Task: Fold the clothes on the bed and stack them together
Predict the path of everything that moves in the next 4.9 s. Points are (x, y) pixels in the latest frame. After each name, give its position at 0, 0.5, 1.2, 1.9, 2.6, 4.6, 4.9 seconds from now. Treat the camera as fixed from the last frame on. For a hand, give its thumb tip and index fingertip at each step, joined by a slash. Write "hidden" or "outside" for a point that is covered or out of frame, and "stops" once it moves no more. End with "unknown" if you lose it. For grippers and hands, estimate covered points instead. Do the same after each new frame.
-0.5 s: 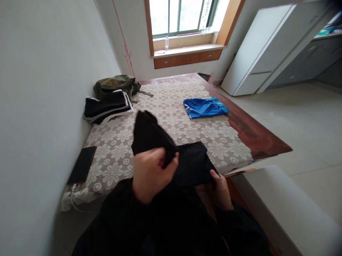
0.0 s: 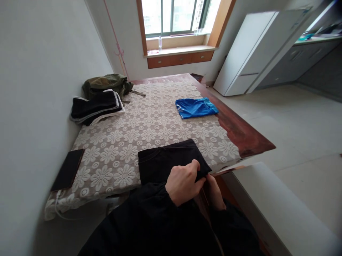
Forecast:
black trousers: (168, 159) (172, 164) (171, 167) (171, 168) (173, 166) hidden (173, 167)
left hand: (203, 179)/(198, 172) (162, 192)/(169, 187) (146, 197)/(145, 203) (147, 194)/(151, 193) (150, 186)/(150, 200) unknown
right hand: (207, 173)/(201, 176) (210, 169)/(206, 172) (201, 166)/(198, 166) (202, 165)/(200, 166) (213, 174)/(212, 169) unknown

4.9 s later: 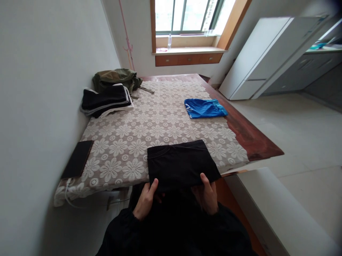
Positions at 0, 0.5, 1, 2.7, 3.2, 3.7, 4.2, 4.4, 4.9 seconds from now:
black trousers: (181, 166) (184, 172) (185, 170) hidden (208, 108) stops
left hand: (157, 180)/(160, 190) (161, 181)/(164, 178) (159, 181)/(160, 171) (170, 121)/(170, 122) (169, 122)/(170, 122) (170, 123)/(171, 123) (149, 110)/(150, 108) (129, 104)/(128, 97) (120, 97)/(120, 96)
right hand: (200, 176)/(197, 170) (209, 175)/(209, 166) (214, 182)/(214, 171) unknown

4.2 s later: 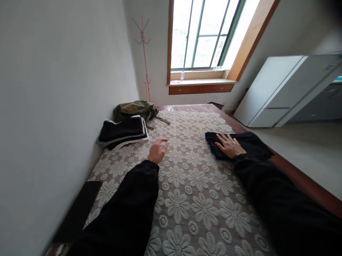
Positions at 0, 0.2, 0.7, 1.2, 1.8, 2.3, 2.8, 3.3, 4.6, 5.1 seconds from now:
black trousers with white trim: (122, 129) (122, 129) (123, 128) (153, 136) (189, 227) (188, 219) (158, 206) (187, 209) (197, 206) (197, 206)
smartphone: (79, 211) (79, 211) (79, 211) (79, 211) (79, 211) (79, 211) (79, 211) (79, 211) (76, 215) (76, 217)
left hand: (166, 146)/(168, 143) (146, 138)/(145, 131) (137, 130)/(138, 129) (124, 123)/(131, 124) (166, 255)/(164, 225) (190, 238)/(196, 230) unknown
right hand: (215, 142)/(215, 135) (203, 155)/(201, 147) (199, 159)/(196, 155) (201, 167)/(192, 157) (251, 242)/(230, 227) outside/(227, 226) (225, 241)/(228, 203) (242, 220)/(232, 205) (259, 222)/(246, 209) (256, 221)/(245, 209)

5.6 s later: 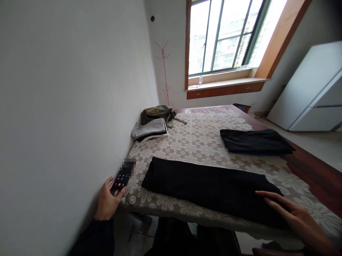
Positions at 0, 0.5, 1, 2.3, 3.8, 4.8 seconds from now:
left hand: (124, 187)/(113, 178) (125, 187)/(114, 181) (125, 187)/(115, 180) (124, 186)/(115, 181) (129, 183)/(123, 176) (155, 167)/(152, 161)
right hand: (265, 200)/(257, 194) (265, 200)/(257, 194) (265, 200)/(257, 194) (265, 199)/(257, 194) (265, 194)/(264, 178) (261, 186)/(253, 178)

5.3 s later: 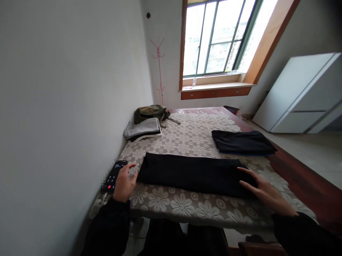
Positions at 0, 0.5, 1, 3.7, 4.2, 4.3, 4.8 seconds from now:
left hand: (135, 172)/(135, 166) (117, 190)/(108, 185) (116, 189)/(106, 184) unknown
right hand: (241, 180)/(238, 168) (245, 182)/(244, 172) stops

